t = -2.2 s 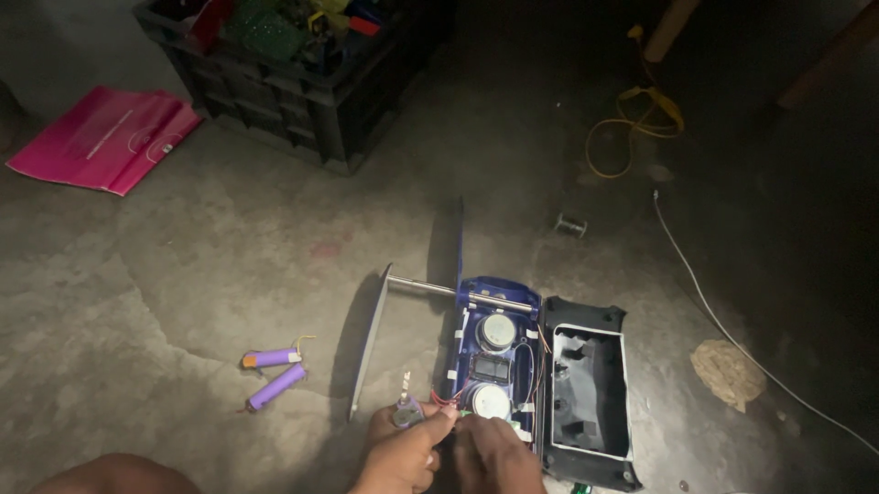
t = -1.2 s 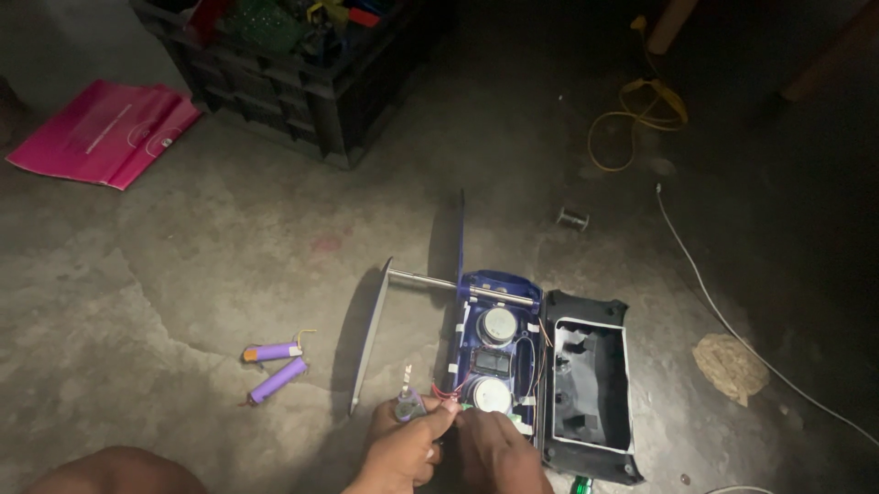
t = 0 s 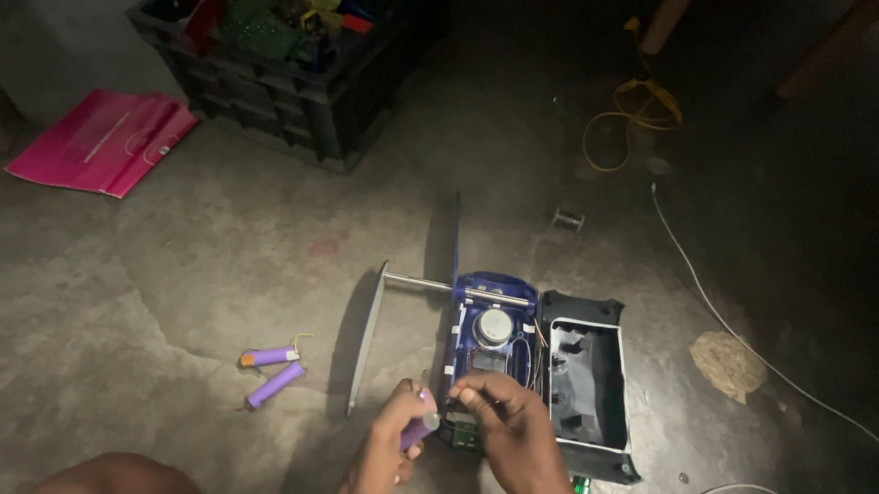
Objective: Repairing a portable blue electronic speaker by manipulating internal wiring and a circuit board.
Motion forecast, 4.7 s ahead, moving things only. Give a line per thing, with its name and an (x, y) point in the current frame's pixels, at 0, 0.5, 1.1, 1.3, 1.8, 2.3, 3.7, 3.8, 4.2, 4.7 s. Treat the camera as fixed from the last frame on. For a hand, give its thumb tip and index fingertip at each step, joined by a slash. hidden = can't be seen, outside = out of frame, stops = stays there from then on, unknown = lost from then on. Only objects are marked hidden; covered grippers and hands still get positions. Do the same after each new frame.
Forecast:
purple battery pack: (419, 427) (421, 423) (427, 424) (425, 424) (425, 413) (422, 392) (419, 392) (419, 392) (422, 384) (419, 380)
left hand: (421, 396)/(426, 407) (410, 390)/(425, 400) (423, 412)/(428, 393) (413, 394)/(426, 394) (408, 383)/(432, 404) (408, 397)/(421, 379) (415, 389)/(422, 383) (416, 391)/(423, 382) (423, 389)/(427, 390) (426, 390)/(422, 374)
right hand: (462, 396)/(456, 391) (452, 405)/(448, 400) (449, 405)/(443, 399) (450, 402)/(445, 399) (462, 397)/(457, 391) (463, 393)/(459, 388) (450, 402)/(449, 395) (448, 404)/(446, 398) (446, 405)/(444, 400) (482, 390)/(476, 377)

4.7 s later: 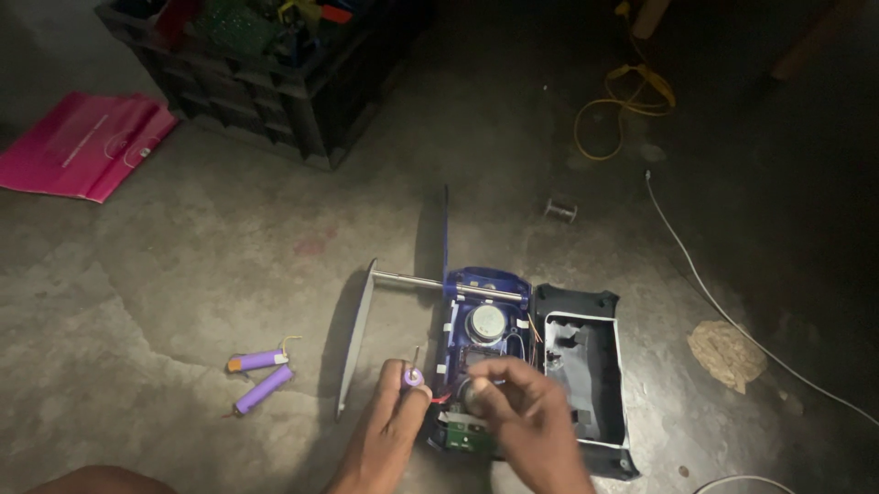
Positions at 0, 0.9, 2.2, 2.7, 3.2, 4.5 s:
purple battery pack: (412, 380) (419, 397) (429, 396) (426, 398) (429, 389) (425, 386)
left hand: (420, 390)/(415, 374) (430, 410)/(421, 387) (438, 411)/(438, 378) (440, 405)/(438, 385) (429, 398)/(434, 377) (410, 383)/(420, 376)
right hand: (476, 389)/(470, 376) (466, 384)/(473, 371) (464, 393)/(474, 374) (461, 390)/(469, 377) (503, 371)/(505, 358) (487, 469)/(521, 411)

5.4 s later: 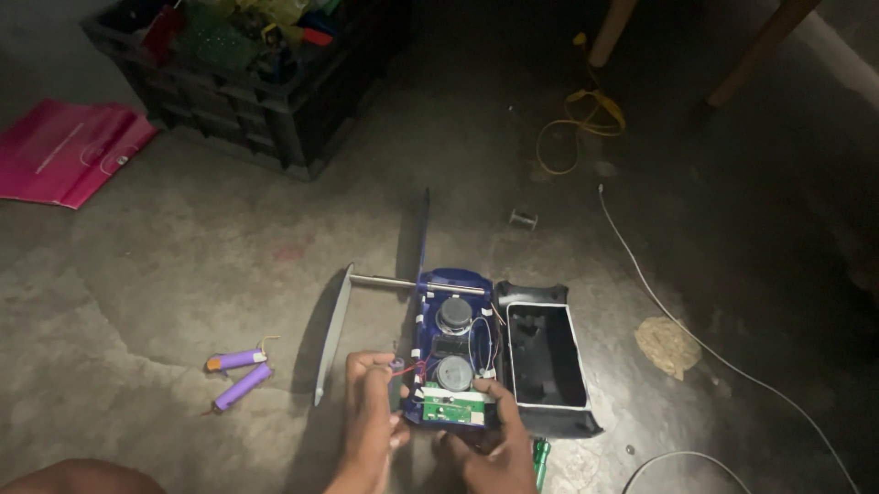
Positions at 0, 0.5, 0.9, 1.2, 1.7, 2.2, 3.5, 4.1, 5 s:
purple battery pack: (394, 366) (399, 358) (400, 363) (413, 348) (426, 328) (421, 326) stops
blue portable speaker: (453, 350) (455, 355) (466, 379) (478, 381) (492, 357) (491, 350) stops
black speaker casing: (545, 358) (558, 366) (579, 365) (609, 366) (630, 362) (587, 318) (504, 300) stops
left hand: (383, 371)/(388, 361) (385, 359)/(388, 348) (385, 358)/(387, 352) (396, 334)/(397, 336) (408, 322)/(412, 319) (407, 322)/(405, 317) (406, 329)/(407, 320) stops
right hand: (445, 435)/(475, 379) (452, 421)/(481, 372) (468, 428)/(495, 379) (477, 410)/(502, 374) (497, 387)/(521, 333) (517, 379)/(536, 337) (514, 381)/(512, 342) (516, 389)/(511, 346) (515, 389)/(507, 350)

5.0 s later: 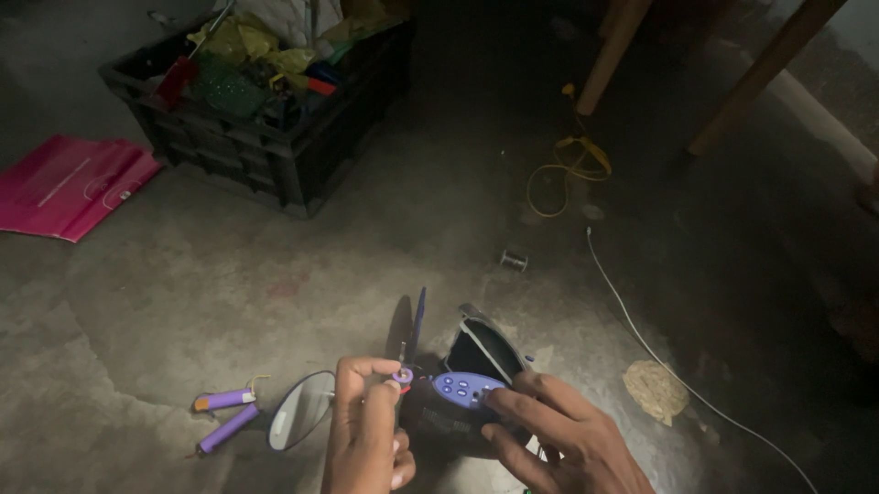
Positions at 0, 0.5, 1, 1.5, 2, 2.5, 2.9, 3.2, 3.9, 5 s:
black speaker casing: (483, 349) (482, 348) (480, 348) (482, 357) (480, 356) (480, 357) (479, 361) (480, 360) (500, 359) (473, 358)
right hand: (495, 440)/(488, 398) (494, 439)/(488, 398) (496, 437)/(490, 396) (492, 450)/(483, 412) (490, 451)/(485, 422) (486, 452)/(481, 418) (491, 458)/(485, 419) (492, 449)/(506, 383) (491, 448)/(535, 376) (491, 428)/(493, 393)

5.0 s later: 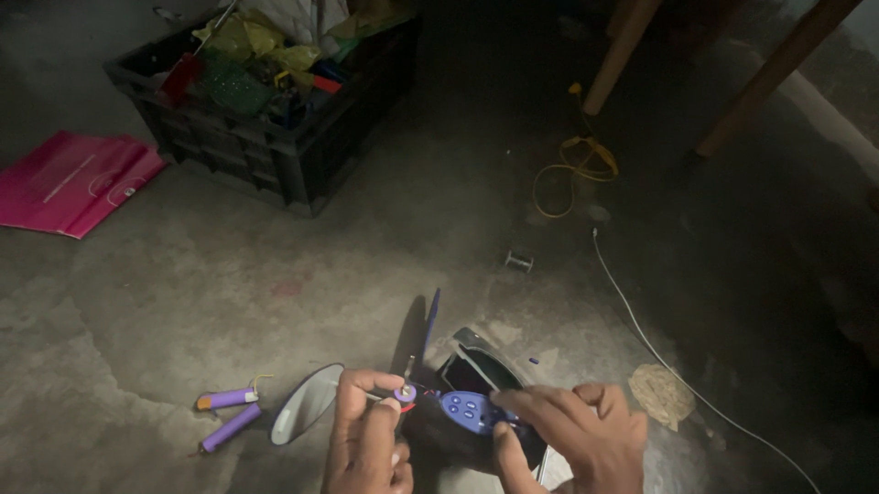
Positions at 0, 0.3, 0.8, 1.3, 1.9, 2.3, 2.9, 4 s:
purple battery pack: (404, 395) (418, 414) (429, 417) (429, 416) (433, 421) (438, 423) stops
blue portable speaker: (468, 417) (465, 433) (483, 441) (481, 439) (484, 445) (487, 450) stops
black speaker casing: (479, 366) (476, 379) (482, 385) (482, 385) (483, 389) (487, 392) stops
left hand: (392, 399)/(391, 385) (406, 426)/(408, 403) (418, 429)/(421, 409) (418, 426)/(420, 407) (421, 435)/(424, 415) (425, 436)/(432, 416) stops
right hand: (497, 439)/(499, 403) (484, 443)/(480, 408) (510, 443)/(497, 409) (500, 437)/(495, 414) (508, 450)/(503, 428) (507, 463)/(509, 438) (509, 463)/(508, 441) (505, 474)/(511, 447)

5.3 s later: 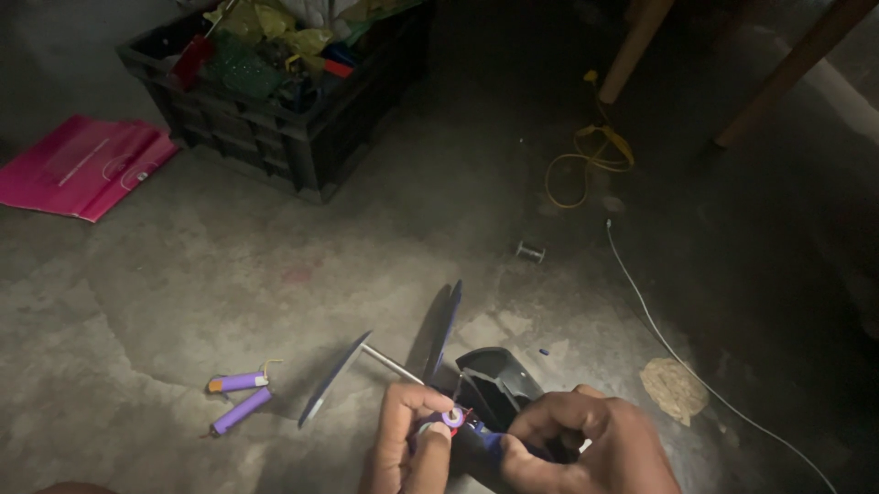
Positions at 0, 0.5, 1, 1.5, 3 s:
right hand: (511, 459)/(523, 441) (511, 462)/(521, 450) (503, 462)/(511, 451) (496, 465)/(506, 454) (488, 468)/(505, 450)

